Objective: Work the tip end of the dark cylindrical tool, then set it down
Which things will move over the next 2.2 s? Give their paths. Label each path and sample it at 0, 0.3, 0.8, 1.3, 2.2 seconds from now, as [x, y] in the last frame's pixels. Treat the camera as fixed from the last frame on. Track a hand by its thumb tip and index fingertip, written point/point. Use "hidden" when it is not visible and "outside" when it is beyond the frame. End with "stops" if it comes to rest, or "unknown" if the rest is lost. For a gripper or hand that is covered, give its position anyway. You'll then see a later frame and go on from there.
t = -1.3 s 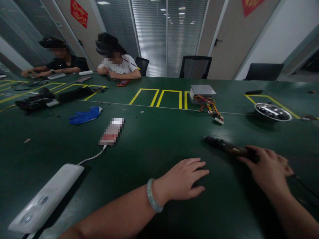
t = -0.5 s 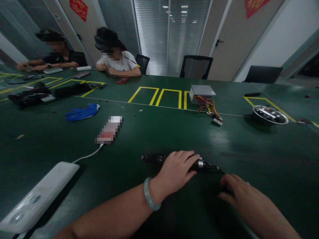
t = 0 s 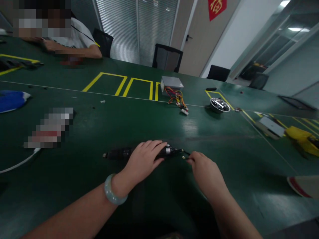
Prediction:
dark cylindrical corded electric screwdriver: [141, 153] [140, 154] [135, 156] [138, 160] [137, 163]
left hand: [162, 158]/[167, 144] [161, 159]/[167, 146] [156, 163]/[161, 153] [174, 163]/[169, 157] [173, 168]/[170, 165]
right hand: [191, 160]/[191, 163] [201, 141]/[197, 140] [184, 156]/[180, 155] [184, 158]/[180, 158] [182, 164]/[179, 163]

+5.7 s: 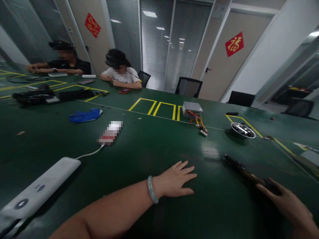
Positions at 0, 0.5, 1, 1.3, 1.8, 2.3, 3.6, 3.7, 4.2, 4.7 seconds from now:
dark cylindrical corded electric screwdriver: hidden [243, 175] [179, 176] [172, 175] [170, 177] [174, 178] [164, 174] stops
left hand: [195, 195]/[199, 175] [196, 195]/[200, 173] [169, 141]/[166, 133] [132, 126]/[124, 125] [185, 175]/[185, 156] [194, 192]/[197, 175] [189, 184]/[187, 181] [189, 185]/[188, 182] stops

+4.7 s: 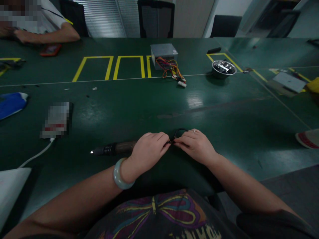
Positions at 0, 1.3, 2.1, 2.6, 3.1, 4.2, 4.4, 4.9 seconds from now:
dark cylindrical corded electric screwdriver: [130, 146] [128, 149] [222, 115] [220, 117] [220, 117] [220, 117] [220, 117] [217, 115]
left hand: [169, 144]/[166, 143] [170, 146]/[170, 145] [158, 133]/[153, 117] [164, 140]/[165, 124] unknown
right hand: [177, 144]/[175, 141] [177, 138]/[173, 140] [250, 127]/[254, 128] [191, 127]/[191, 113] [138, 164]/[128, 143] [151, 157]/[133, 144] [161, 141]/[143, 136] [235, 108]/[226, 106]

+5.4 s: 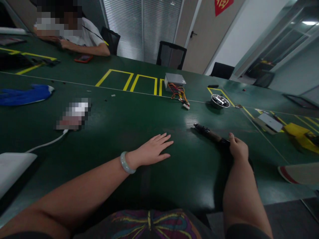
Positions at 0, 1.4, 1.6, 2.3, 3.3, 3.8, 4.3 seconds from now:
dark cylindrical corded electric screwdriver: [214, 137] [148, 136] [148, 136] [140, 135] [142, 137] [141, 136] [139, 136]
right hand: [229, 135]/[228, 141] [195, 159]/[196, 159] [201, 151]/[199, 152] [180, 142]/[178, 141] [174, 144]/[173, 144] [173, 145]/[171, 145] [172, 144]/[170, 144]

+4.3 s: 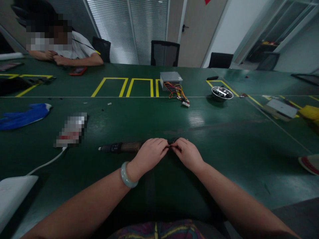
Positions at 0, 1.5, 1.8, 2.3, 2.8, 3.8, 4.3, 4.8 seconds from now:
dark cylindrical corded electric screwdriver: [135, 147] [133, 148] [135, 147] [189, 141] [230, 136] [234, 138] [233, 135] [198, 138]
left hand: [167, 149]/[168, 147] [167, 149]/[169, 143] [165, 149]/[171, 141] [167, 152]/[169, 136] [166, 152]/[166, 136] [169, 162]/[173, 144] [169, 162]/[173, 144] [171, 163]/[180, 150]
right hand: [174, 148]/[172, 148] [174, 147]/[171, 146] [178, 141]/[176, 141] unknown

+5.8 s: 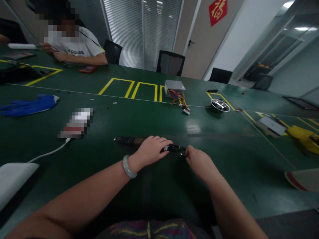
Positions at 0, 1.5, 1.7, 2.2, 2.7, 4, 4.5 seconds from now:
dark cylindrical corded electric screwdriver: [145, 143] [146, 144] [145, 143] [144, 143] [144, 143] [169, 142] hidden
left hand: [169, 151]/[173, 144] [170, 153]/[172, 150] [171, 153]/[171, 151] [171, 153]/[171, 151] [171, 154]/[172, 151] [167, 153]/[172, 149] [168, 154]/[170, 141]
right hand: [189, 158]/[187, 156] [185, 157]/[183, 157] [182, 154]/[181, 154] [179, 153]/[178, 154] [177, 154]/[176, 154] [199, 141]/[196, 140] unknown

